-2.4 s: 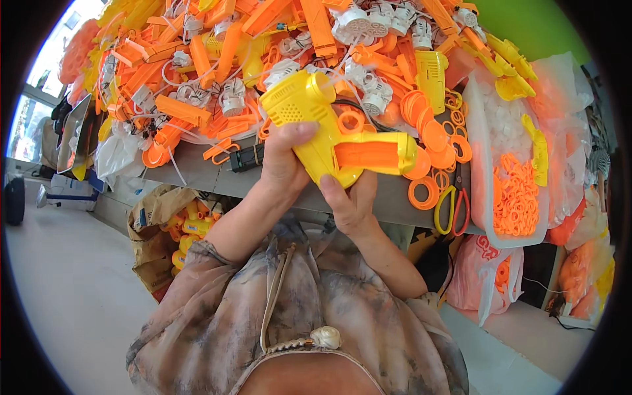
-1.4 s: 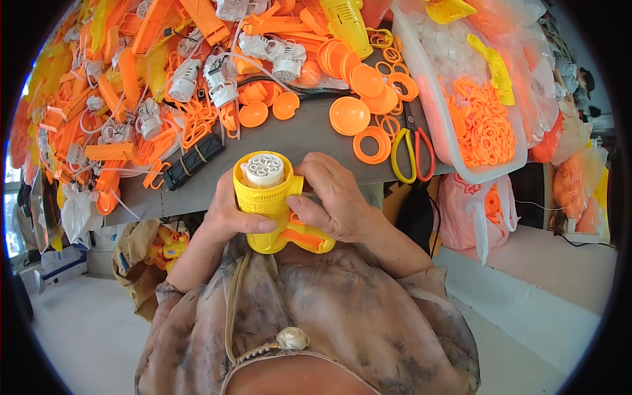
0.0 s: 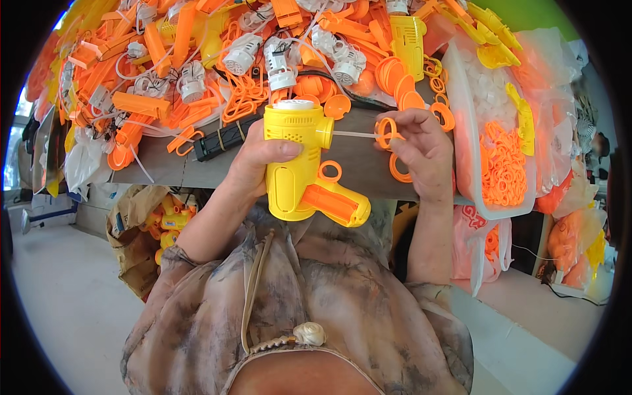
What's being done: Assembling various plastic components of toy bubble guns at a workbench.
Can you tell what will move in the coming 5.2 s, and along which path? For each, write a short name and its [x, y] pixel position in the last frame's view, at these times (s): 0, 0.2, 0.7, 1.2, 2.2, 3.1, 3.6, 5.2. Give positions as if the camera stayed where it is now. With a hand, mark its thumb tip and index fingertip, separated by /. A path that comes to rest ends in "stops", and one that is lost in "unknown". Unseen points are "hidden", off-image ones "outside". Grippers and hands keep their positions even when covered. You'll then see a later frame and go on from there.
yellow toy bubble gun: [296, 163] [301, 169] [309, 169] [308, 204] [316, 201] [319, 192] [323, 188] [317, 229]
small orange collar ring: [386, 133] [360, 141] [345, 147] [350, 203] [354, 200] [359, 189] [362, 184] hidden
large orange nozzle ring: [401, 168] [401, 168] [401, 168] [401, 168] [419, 163] [340, 146] [337, 146] [331, 203]
left hand: [292, 149]/[314, 116] [307, 156]/[321, 125] [323, 178]/[317, 128] [316, 243]/[312, 165] [323, 215]/[343, 150] [320, 199]/[355, 144] [341, 198]/[355, 164] [329, 244]/[336, 184]
right hand: [393, 140]/[392, 118] [364, 157]/[364, 122] [346, 164]/[352, 132] [342, 216]/[353, 201] [419, 186]/[419, 177] [366, 167]/[326, 119] [343, 151]/[323, 128] [335, 227]/[345, 204]

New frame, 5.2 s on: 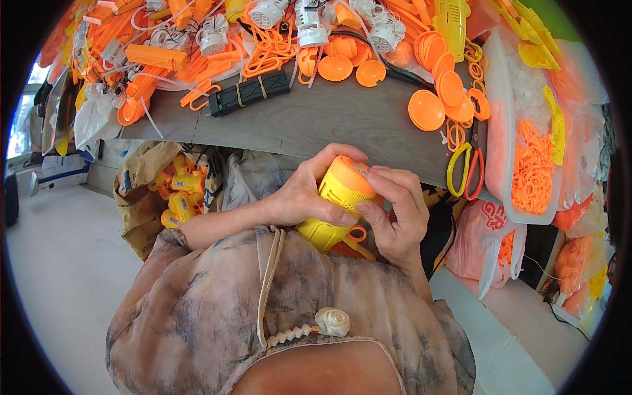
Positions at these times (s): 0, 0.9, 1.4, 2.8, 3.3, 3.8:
yellow toy bubble gun: [336, 202] [348, 139] [340, 137] [333, 155] [340, 142] [349, 142]
small orange collar ring: hidden [382, 182] [368, 177] [375, 178] [371, 168] [375, 168]
large orange nozzle ring: [354, 176] [433, 142] [404, 137] [388, 129] [387, 121] [397, 126]
orange sight strip: [196, 94] [196, 94] [196, 94] [319, 119] [331, 116] [350, 111]
left hand: [347, 221]/[362, 157] [318, 135]/[314, 97] [313, 134]/[308, 100] [299, 129]/[319, 104] [331, 167]/[325, 102] [341, 165]/[347, 100]
right hand: [356, 204]/[370, 179] [429, 150]/[412, 111] [417, 143]/[403, 117] [386, 140]/[375, 106] [390, 123]/[377, 101] [405, 126]/[391, 106]

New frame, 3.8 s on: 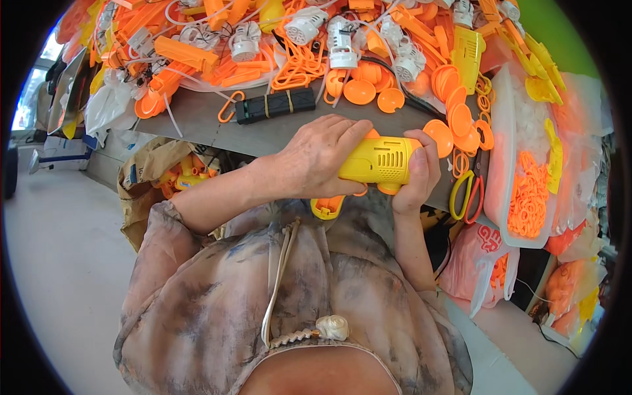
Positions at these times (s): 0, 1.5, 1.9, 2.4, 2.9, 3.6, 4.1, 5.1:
yellow toy bubble gun: [367, 162] [459, 185] [423, 169] [367, 227] [385, 198] [305, 100] [289, 101] [318, 49]
small orange collar ring: [389, 189] [451, 218] [422, 207] hidden hidden [332, 79] [303, 68] [343, 21]
large orange nozzle ring: [416, 153] hidden [467, 186] [420, 254] [437, 227] [292, 42] [259, 41] outside
orange sight strip: [371, 133] [466, 157] [418, 135] [363, 204] [384, 155] hidden hidden hidden
orange dome cap: hidden [429, 103] [365, 139] [304, 197] [313, 150] hidden hidden [310, 124]
small notched orange cap: [390, 100] [390, 100] [390, 100] [390, 100] [390, 100] [390, 100] [390, 100] [395, 130]
left hand: [358, 183]/[371, 124] [412, 99]/[415, 100] [367, 99]/[387, 107] [342, 129]/[380, 165] [351, 67]/[401, 124] [283, 141]/[308, 91] [257, 137]/[286, 88] [311, 74]/[310, 44]
right hand: [420, 152]/[408, 132] [500, 215]/[493, 189] [474, 189]/[460, 163] [405, 262]/[421, 219] [432, 219]/[438, 184] [342, 205]/[350, 165] [345, 189]/[351, 170] [395, 149]/[403, 136]

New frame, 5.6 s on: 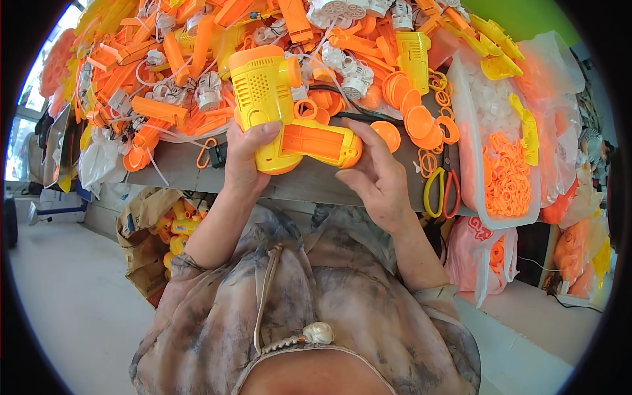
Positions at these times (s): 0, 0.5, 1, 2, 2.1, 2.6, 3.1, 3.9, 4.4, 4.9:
yellow toy bubble gun: [269, 109] [261, 120] [267, 134] [334, 158] [329, 156] [309, 155] stops
small orange collar ring: [293, 72] [294, 81] [310, 103] [356, 184] [354, 180] [355, 178] [356, 177] [356, 177] [356, 177] hidden
large orange nozzle ring: [256, 55] [253, 59] [274, 73] [379, 161] [376, 157] hidden hidden [380, 151] stops
orange dome cap: [281, 169] [277, 182] [281, 173] [287, 160] [285, 160] hidden hidden [286, 151] stops
small notched orange cap: [353, 151] [350, 168] [349, 199] [294, 217] [293, 214] [298, 213] stops
orange oval trim loop: hidden hidden hidden hidden hidden hidden hidden [287, 93] [314, 96] [301, 173]
orange oval trim loop: hidden hidden hidden hidden hidden hidden hidden [285, 113] [269, 116] [275, 163]
left hand: [271, 126]/[275, 95] [263, 141]/[273, 99] [270, 160]/[291, 113] [309, 177]/[305, 139] [311, 169]/[306, 134] [318, 168]/[310, 136] [322, 170]/[310, 133] [308, 161]/[283, 124] [264, 113]/[267, 106] [283, 176]/[294, 175]
right hand: [343, 172]/[349, 126] [352, 178]/[345, 144] [346, 215]/[339, 179] [404, 155]/[414, 137] [440, 124]/[443, 114] [272, 112]/[263, 108] [269, 114]/[268, 112] [314, 99]/[320, 94] [339, 119]/[340, 114] [338, 188]/[314, 163]

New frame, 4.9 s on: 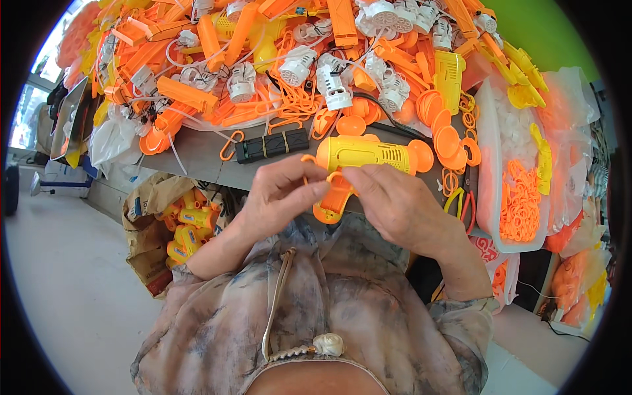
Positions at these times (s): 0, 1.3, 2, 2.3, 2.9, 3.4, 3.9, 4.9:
yellow toy bubble gun: [363, 156] [347, 154] [363, 162] stops
orange oval trim loop: [337, 180] hidden [360, 160] stops
orange oval trim loop: [309, 166] [318, 133] [316, 134] [294, 133] [265, 143] [255, 147] [267, 160] [287, 163]
left hand: [316, 180]/[327, 180] [339, 161]/[331, 136] [337, 161]/[328, 137] [312, 153]/[309, 130] [259, 136]/[258, 112] [246, 130]/[257, 115] [268, 142]/[277, 132] [304, 158]/[305, 156]
right hand: [369, 198]/[351, 171] [362, 169]/[362, 154] [393, 193]/[405, 163] [413, 230]/[422, 213] [525, 187]/[525, 184] [532, 148]/[532, 147] [508, 122]/[507, 121] [461, 124]/[462, 122]

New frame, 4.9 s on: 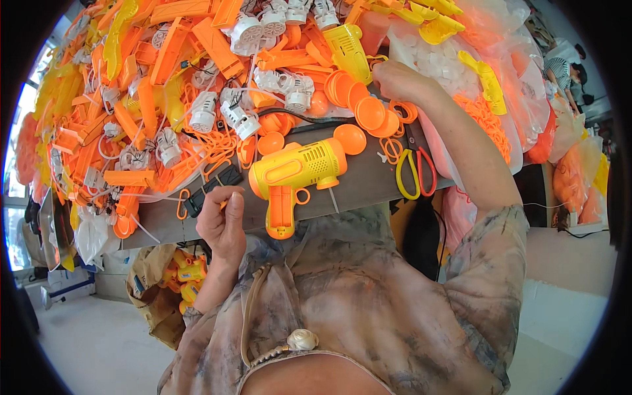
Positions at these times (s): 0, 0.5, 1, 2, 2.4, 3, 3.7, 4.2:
stack of orange dishes: [375, 117] [377, 118] [382, 136] [372, 128] stops
right hand: [382, 87]/[383, 85] [374, 112]/[376, 102] [388, 131]/[395, 122] [383, 94]/[381, 91] [389, 109]/[387, 99] [384, 95]/[382, 90] [380, 84]/[383, 81] [382, 78]/[383, 80]

